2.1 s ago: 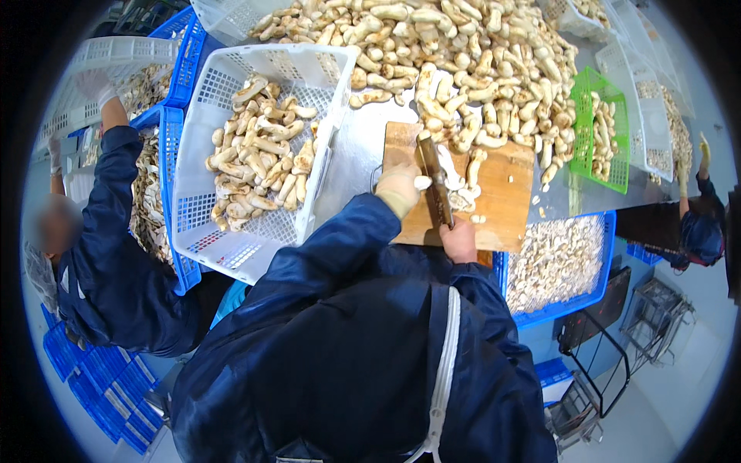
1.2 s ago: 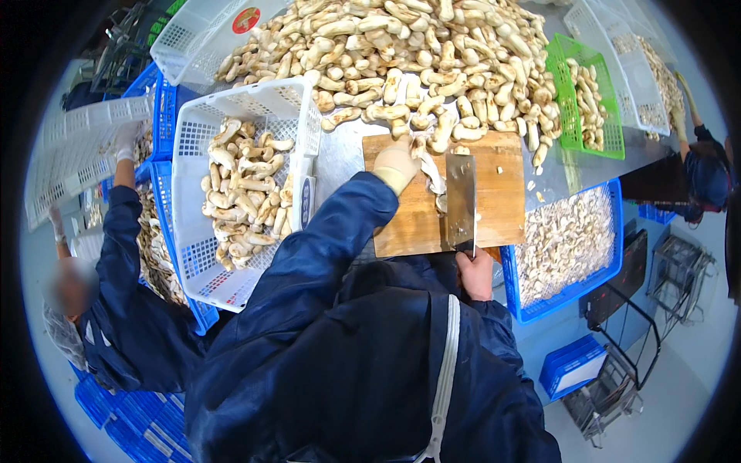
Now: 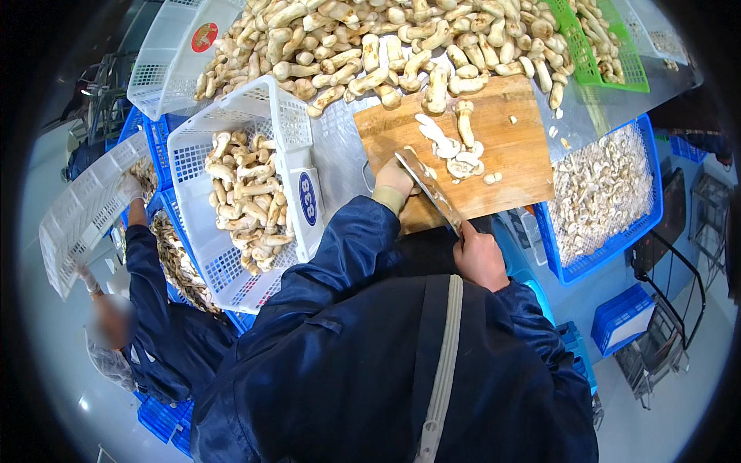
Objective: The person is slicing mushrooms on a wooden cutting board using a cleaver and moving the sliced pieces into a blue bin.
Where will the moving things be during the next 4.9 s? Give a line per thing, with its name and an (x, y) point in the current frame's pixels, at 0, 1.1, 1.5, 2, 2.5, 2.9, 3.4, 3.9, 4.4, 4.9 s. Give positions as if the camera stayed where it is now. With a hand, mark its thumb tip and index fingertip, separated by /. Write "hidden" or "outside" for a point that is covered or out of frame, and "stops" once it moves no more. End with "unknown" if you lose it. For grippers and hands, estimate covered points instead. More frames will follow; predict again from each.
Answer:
cleaver with red handle: (430, 191) (452, 160) (452, 160) (442, 176) (427, 160) (431, 164) (420, 172) (402, 196) (413, 199) (425, 157)
pale mushroom: hidden (390, 94) (387, 121) (402, 168) (399, 163) (397, 169) (396, 174) stops
brown-capped mushroom: hidden hidden (382, 175) (389, 194) (395, 212) (394, 216) (393, 219) (393, 220) (399, 218) (387, 204)
left hand: (416, 163)/(417, 164) (406, 106)/(392, 84) (384, 141)/(381, 131) (394, 181)/(394, 163) (396, 171)/(401, 166) (384, 171)/(374, 164) (405, 182)/(392, 178) (392, 175)/(397, 174) (398, 174)/(405, 171) (391, 178)/(390, 181)
right hand: (460, 239)/(463, 233) (469, 206)/(468, 196) (468, 207)/(468, 200) (475, 218)/(473, 210) (452, 204)/(452, 198) (449, 210)/(451, 207) (446, 218)/(447, 213) (441, 237)/(446, 227) (451, 242)/(457, 235) (455, 198)/(455, 191)

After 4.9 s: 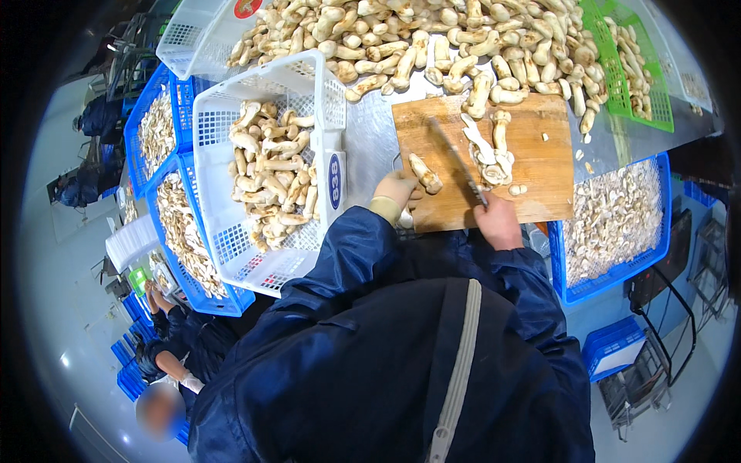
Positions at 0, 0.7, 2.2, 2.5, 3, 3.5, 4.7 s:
cleaver with red handle: (457, 160) (477, 163) (458, 153) (458, 169) (452, 166) (462, 188) (491, 160)
small pale mushroom: hidden hidden (440, 157) (441, 166) (439, 178) (437, 181) hidden
left hand: (420, 174)/(418, 178) (265, 140)/(253, 123) (438, 166)/(431, 165) (440, 165)/(431, 164) (438, 159)/(436, 165) (436, 157)/(435, 161) (298, 170)/(281, 152)
right hand: (481, 205)/(481, 198) (495, 208)/(495, 197) (476, 199)/(478, 197) (478, 211)/(478, 206) (474, 217)/(477, 212) (483, 238)/(485, 233) (506, 204)/(507, 195)

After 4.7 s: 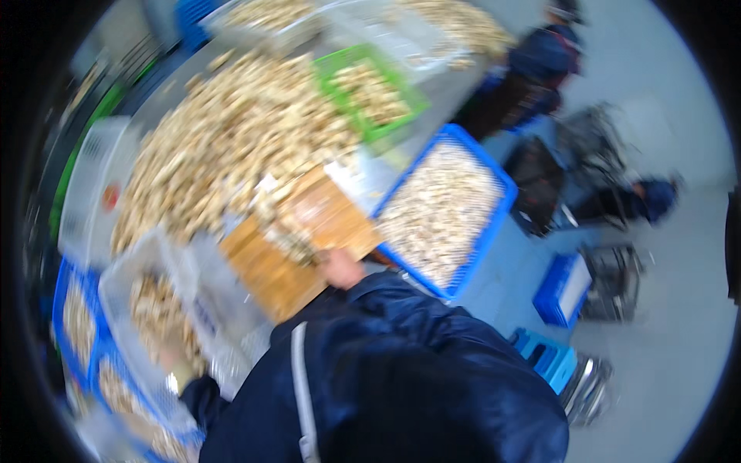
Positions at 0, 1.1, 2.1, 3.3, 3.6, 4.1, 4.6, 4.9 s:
cleaver with red handle: (301, 243) (342, 213) (317, 221) (312, 246) (294, 234) (295, 254) (288, 278) (304, 273)
small pale mushroom: hidden (276, 198) (283, 257) (296, 248) (296, 249) (291, 267) stops
left hand: (181, 308)/(167, 300) (279, 207)/(275, 199) (285, 262)/(281, 257) (293, 261)/(294, 254) (293, 258)/(290, 253) (290, 262)/(288, 267) (294, 268)/(290, 268) (293, 272)/(292, 271)
right hand: (329, 265)/(329, 260) (359, 250)/(360, 247) (343, 244)/(347, 243) (346, 260)/(346, 256) (328, 252)/(331, 251) (329, 270)/(330, 267) (332, 282)/(338, 278) (342, 285)/(346, 282)

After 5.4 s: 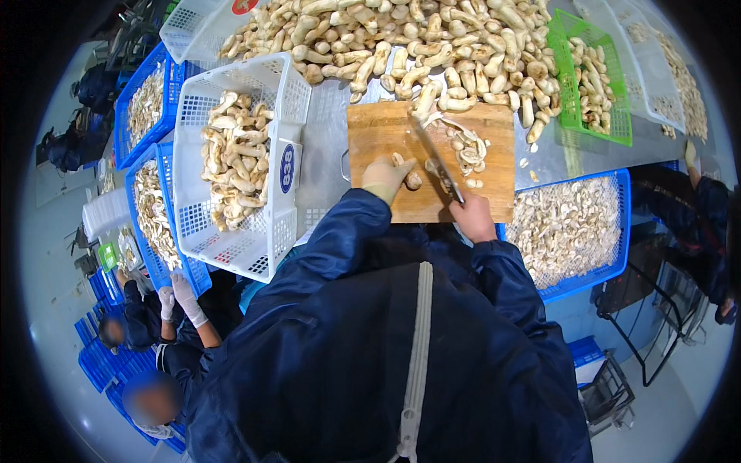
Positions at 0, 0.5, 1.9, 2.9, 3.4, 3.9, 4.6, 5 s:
cleaver with red handle: (437, 159) (480, 169) (407, 191) (442, 157) (442, 158) (444, 161) (428, 173) (419, 155)
thick pale mushroom: (426, 100) (428, 91) hidden (399, 163) (274, 140) hidden hidden hidden
pale mushroom: hidden hidden hidden hidden hidden (358, 71) (402, 162) (400, 161)
left hand: (403, 168)/(389, 169) (434, 108)/(414, 97) (394, 163)/(400, 165) (397, 160)/(392, 165) (295, 149)/(289, 137) (371, 82)/(363, 78) (393, 167)/(390, 164) (403, 167)/(396, 165)
right hand: (449, 201)/(448, 194) (479, 216)/(476, 220) (437, 231)/(445, 226) (456, 196)/(457, 193) (457, 198)/(458, 191) (456, 202)/(459, 196) (448, 216)/(448, 211) (436, 197)/(439, 196)

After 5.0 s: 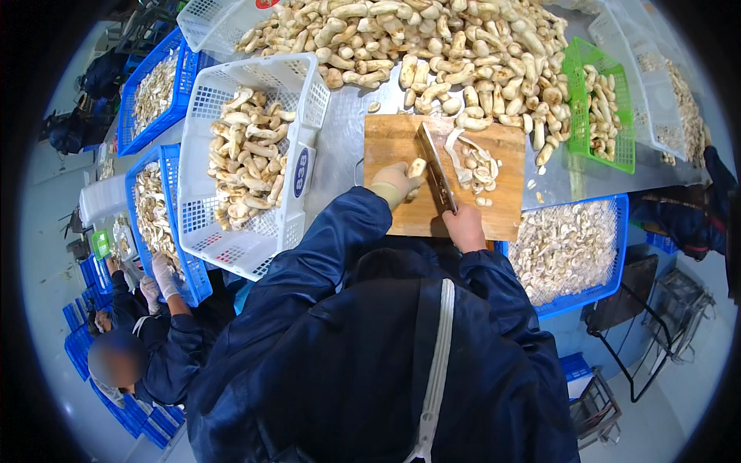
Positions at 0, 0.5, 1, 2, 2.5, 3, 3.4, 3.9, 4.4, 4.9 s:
cleaver with red handle: (435, 169) (434, 181) (438, 203) (498, 191) (517, 204) (452, 194) (442, 183) (440, 185) (429, 189) (435, 203)
pale mushroom: hidden hidden hidden hidden (465, 137) (423, 180) (425, 178) (413, 186) stops
left hand: (417, 180)/(410, 176) (415, 177)/(410, 179) (411, 181)/(407, 181) (455, 136)/(459, 126) (468, 143)/(462, 135) (420, 183)/(417, 177) (419, 180)/(419, 179) (412, 176)/(409, 171) (412, 180)/(405, 176) (407, 178)/(405, 176)
right hand: (448, 212)/(450, 211) (451, 224)/(454, 221) (460, 248)/(466, 243) (483, 236)/(485, 234) (492, 246)/(492, 242) (463, 239)/(464, 233) (454, 224)/(456, 223) (454, 227)/(455, 224) (444, 232)/(448, 228) (447, 254)/(451, 250)

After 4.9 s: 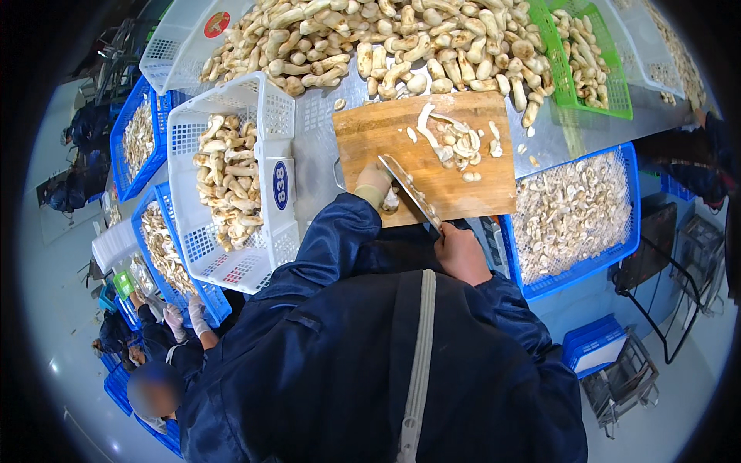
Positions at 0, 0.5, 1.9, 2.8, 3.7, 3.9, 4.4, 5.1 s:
cleaver with red handle: (411, 191) (434, 145) (548, 219) (550, 292) (447, 127) (438, 127) stops
pile of mushroom slices: (457, 142) (457, 142) (567, 156) (595, 169) hidden hidden hidden hidden
left hand: (393, 167)/(390, 165) (393, 172)/(390, 172) (455, 137)/(446, 102) (584, 180)/(595, 160) (370, 219)/(354, 202) (340, 248)/(328, 230) (325, 263)/(317, 244) (350, 265)/(350, 245)
right hand: (440, 239)/(444, 234) (443, 193)/(445, 192) (531, 248)/(527, 256) (535, 306)/(530, 315) (436, 212)/(428, 193) outside outside outside

